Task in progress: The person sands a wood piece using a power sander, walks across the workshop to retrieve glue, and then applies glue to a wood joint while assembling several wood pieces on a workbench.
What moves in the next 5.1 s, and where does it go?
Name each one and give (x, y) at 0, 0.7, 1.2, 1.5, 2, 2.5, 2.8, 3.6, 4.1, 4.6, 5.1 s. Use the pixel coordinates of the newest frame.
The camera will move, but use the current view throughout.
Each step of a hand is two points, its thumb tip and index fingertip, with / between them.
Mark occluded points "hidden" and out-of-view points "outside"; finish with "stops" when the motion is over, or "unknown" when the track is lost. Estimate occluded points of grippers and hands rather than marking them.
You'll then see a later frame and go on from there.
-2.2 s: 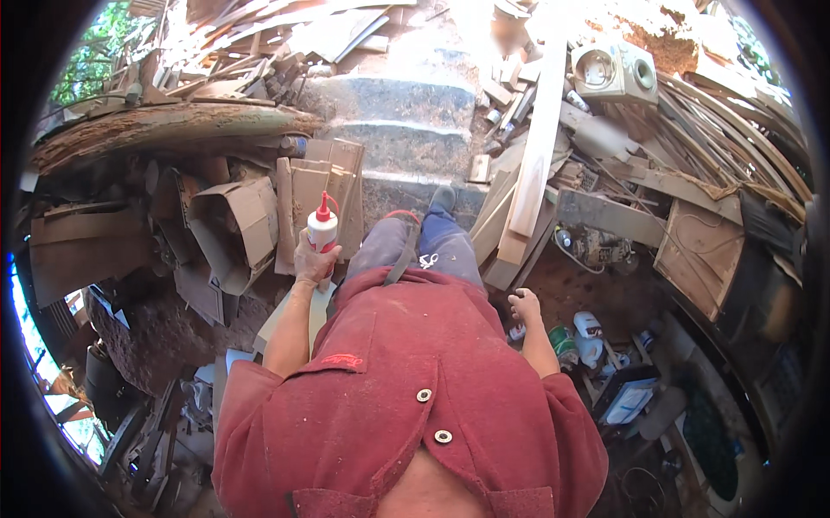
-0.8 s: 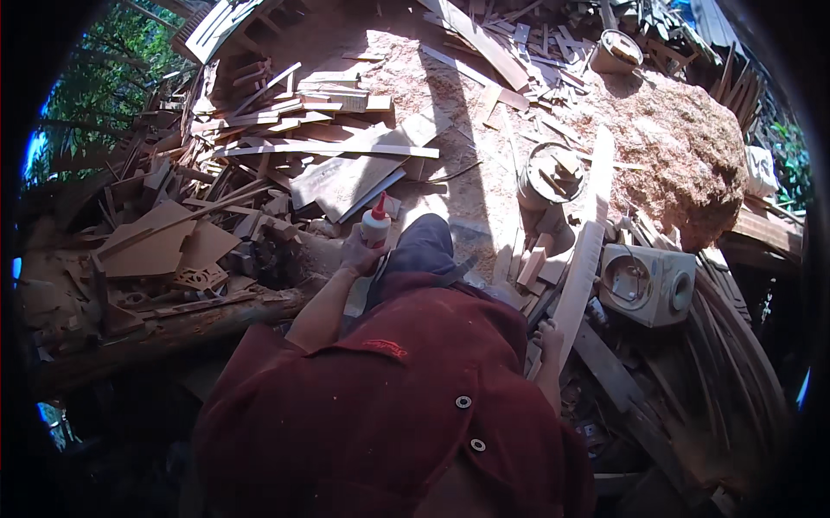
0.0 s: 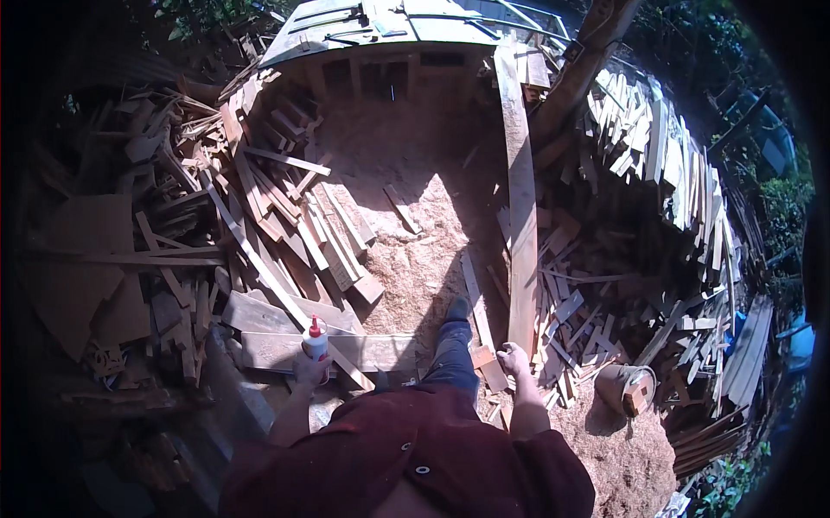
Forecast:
red and white glue bottle: (315, 347) (352, 263) (365, 159) (374, 150) (458, 157) (508, 172) (531, 199) (533, 374) outside outside outside
metal try square with dark handle: (384, 23) (384, 23) (384, 23) (384, 23) (367, 30) hidden hidden hidden (236, 496) (197, 509) outside
left hand: (332, 362)/(308, 351) (377, 268)/(349, 267) (386, 153)/(359, 173) (397, 142)/(370, 153) (458, 140)/(463, 165) (506, 160)/(519, 178) (522, 183)/(537, 200) (506, 375)/(518, 390) (426, 510)/outside outside outside
right hand: (499, 353)/(504, 344) (469, 232)/(470, 231) (409, 54)/(407, 46) (395, 45)/(387, 37) (385, 55)/(381, 51) (360, 84)/(352, 85) (381, 121)/(375, 123) (362, 276)/(364, 270) (258, 468)/(257, 469) (223, 480)/(226, 475) (168, 504)/(167, 502)

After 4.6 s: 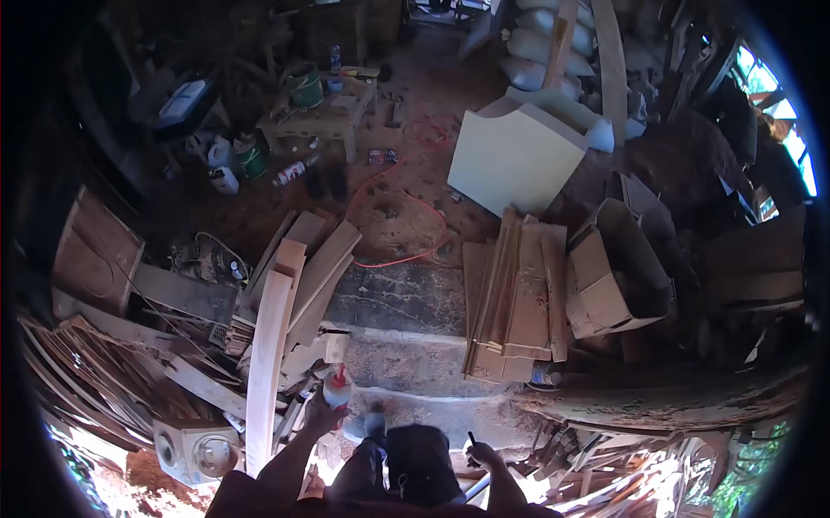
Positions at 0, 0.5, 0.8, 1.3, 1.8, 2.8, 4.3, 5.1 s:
red and white glue bottle: (336, 392) (291, 340) (302, 281) (363, 101) (427, 35) (467, 15) outside outside
metal try square with dark handle: (472, 442) (514, 365) (469, 234) (449, 58) (456, 24) (472, 2) outside outside
left hand: (351, 413)/(330, 388) (313, 357)/(286, 352) (319, 296)/(293, 294) (373, 114)/(355, 109) (437, 43)/(425, 41) (417, 33)/(413, 37) outside outside
right hand: (466, 456)/(466, 454) (502, 397)/(503, 398) (461, 272)/(464, 283) (445, 98)/(448, 108) (442, 44)/(446, 51) (466, 17)/(474, 20) outside (465, 3)/(467, 6)

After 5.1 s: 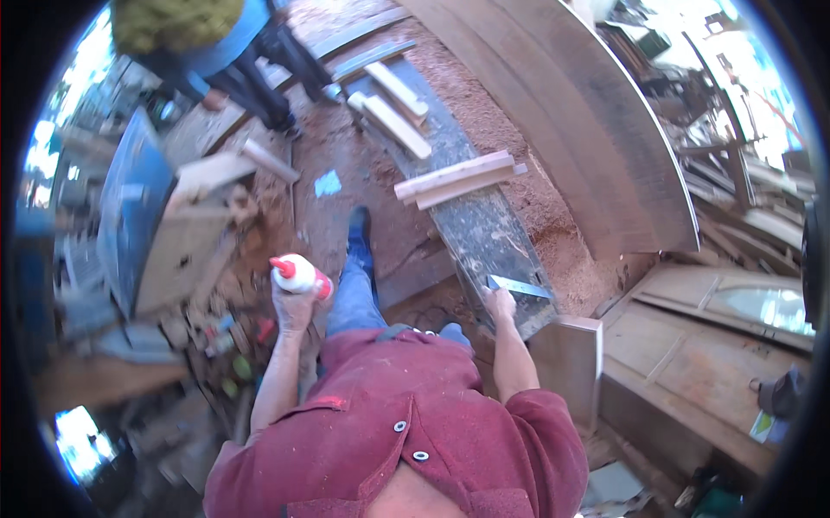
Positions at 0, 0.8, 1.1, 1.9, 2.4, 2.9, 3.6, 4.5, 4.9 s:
red and white glue bottle: (301, 276) (499, 214) (495, 243) stops
metal try square with dark handle: (512, 286) (526, 271) (529, 262) (523, 251) stops
short yellowish curved wood slat: (398, 126) (398, 126) (398, 126) (389, 118) (371, 114) (378, 103) (386, 122) (386, 136) (373, 124)
short pale curved wood slat: (384, 124) (384, 124) (384, 124) (377, 118) (366, 125) (396, 149) (381, 139) (387, 153) (370, 133)
left hand: (321, 283)/(294, 261) (498, 232)/(506, 205) (489, 255)/(505, 234) (343, 108)/(342, 93) (347, 103)/(348, 108) (389, 110)/(394, 116) (400, 131)/(399, 157) (397, 160)/(406, 158) (369, 153)/(394, 125)
right hand: (484, 286)/(497, 296) (485, 291)/(498, 299) (482, 293)/(505, 290) (414, 161)/(421, 139) (390, 159)/(403, 152) (350, 159)/(355, 162) (424, 159)/(430, 137) (416, 147)/(431, 153) (451, 163)/(479, 186)

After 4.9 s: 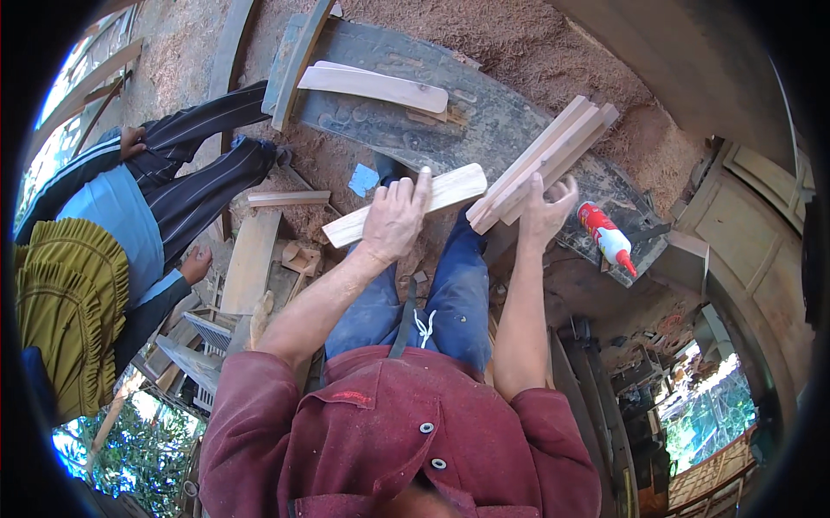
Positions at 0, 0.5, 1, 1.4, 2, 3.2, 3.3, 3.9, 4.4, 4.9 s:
short yellowish curved wood slat: (405, 205) (414, 197) (393, 163) (357, 187) (343, 203) (334, 199) (336, 175) (331, 139) (354, 107) (394, 104)
short pale curved wood slat: (409, 214) (432, 200) (501, 162) (496, 146) (496, 146) (496, 146) (496, 146) (498, 148) (407, 100) (478, 125)
short pale curved wood slat: (372, 88) (372, 88) (372, 88) (372, 88) (370, 155) (321, 187) (323, 163) (315, 127) (339, 98) (384, 86)
short pale curved wood slat: (380, 78) (380, 78) (380, 78) (380, 78) (380, 78) (398, 84) (429, 88) (416, 114) (403, 105) (467, 121)
left hand: (419, 217)/(426, 167) (446, 209)/(424, 168) (413, 159)/(405, 147) (370, 173)/(375, 161) (388, 213)/(405, 192) (345, 186)/(328, 175) (345, 160)/(329, 154) (346, 119)/(320, 121) (374, 90)/(333, 87) (411, 94)/(379, 74)
right hand: (533, 173)/(574, 177) (464, 193)/(507, 165) (475, 169)/(525, 163) (430, 116)/(443, 79) (435, 193)/(426, 173) (434, 124)/(442, 104) (437, 144)/(453, 120) (488, 154)/(524, 135) (409, 135)/(416, 95) (465, 152)/(501, 121)

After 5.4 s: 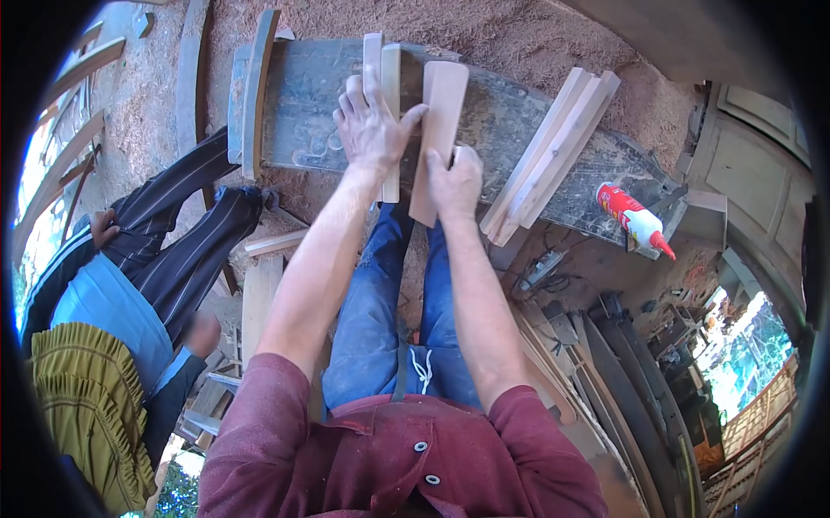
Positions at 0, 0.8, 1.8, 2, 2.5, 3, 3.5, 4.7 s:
short pale curved wood slat: (438, 142) (458, 152) (465, 166) (467, 174) (471, 180) (468, 180) (475, 169) (472, 169)
short pale curved wood slat: (372, 106) (363, 121) stops
short pale curved wood slat: (428, 137) (440, 151) (456, 158) (461, 161) (471, 166) (469, 165) (478, 158) (476, 162)
long wood rail with knots: (546, 155) (562, 156) (566, 164) (570, 172) (585, 175) (583, 172) (593, 188) (545, 204)
pair of long pale wood rails: (565, 155) (574, 154) (583, 154) (587, 163) (584, 184) (582, 184) (578, 201) (580, 231)
left hand: (428, 110)/(366, 71) (472, 145)/(434, 95) (489, 161)/(504, 119) (495, 167)/(513, 134) (503, 180)/(529, 161) (488, 184)/(522, 156) (506, 178)/(535, 148) (476, 179)/(500, 144)
right hand: (431, 153)/(451, 154) (510, 171)/(558, 149) (547, 199)/(591, 175) (553, 211)/(594, 187) (555, 214)/(591, 192) (561, 231)/(589, 218) (574, 240)/(603, 224) (525, 249)/(552, 237)

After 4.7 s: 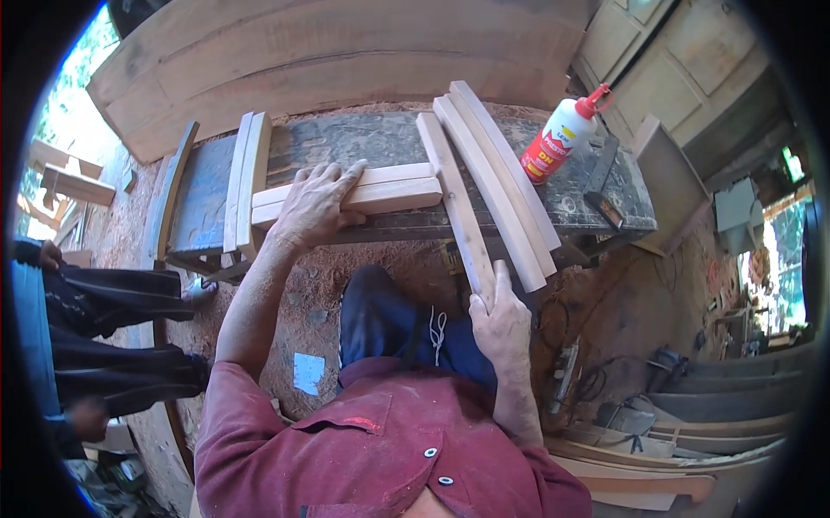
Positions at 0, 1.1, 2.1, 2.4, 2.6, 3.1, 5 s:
short pale curved wood slat: (348, 199) (344, 203) (361, 191) (363, 194) (354, 189) outside (364, 202)
short pale curved wood slat: (344, 183) (342, 185) (362, 172) (370, 206) (362, 202) stops
long wood rail with knots: (459, 211) (456, 209) (614, 142) (610, 127) (581, 99) (472, 84) (407, 198)
left hand: (363, 219)/(363, 159) (386, 218)/(371, 171) (395, 213)/(387, 165) (406, 221)/(393, 167) (389, 207)/(381, 164) (352, 31)/outside (428, 172)/(422, 174)
right hand: (480, 298)/(507, 265) (463, 287)/(483, 247) (519, 190)/(533, 162) (505, 190)/(523, 155) (489, 180)/(506, 141) (443, 182)/(454, 152) (541, 135)/(521, 108)

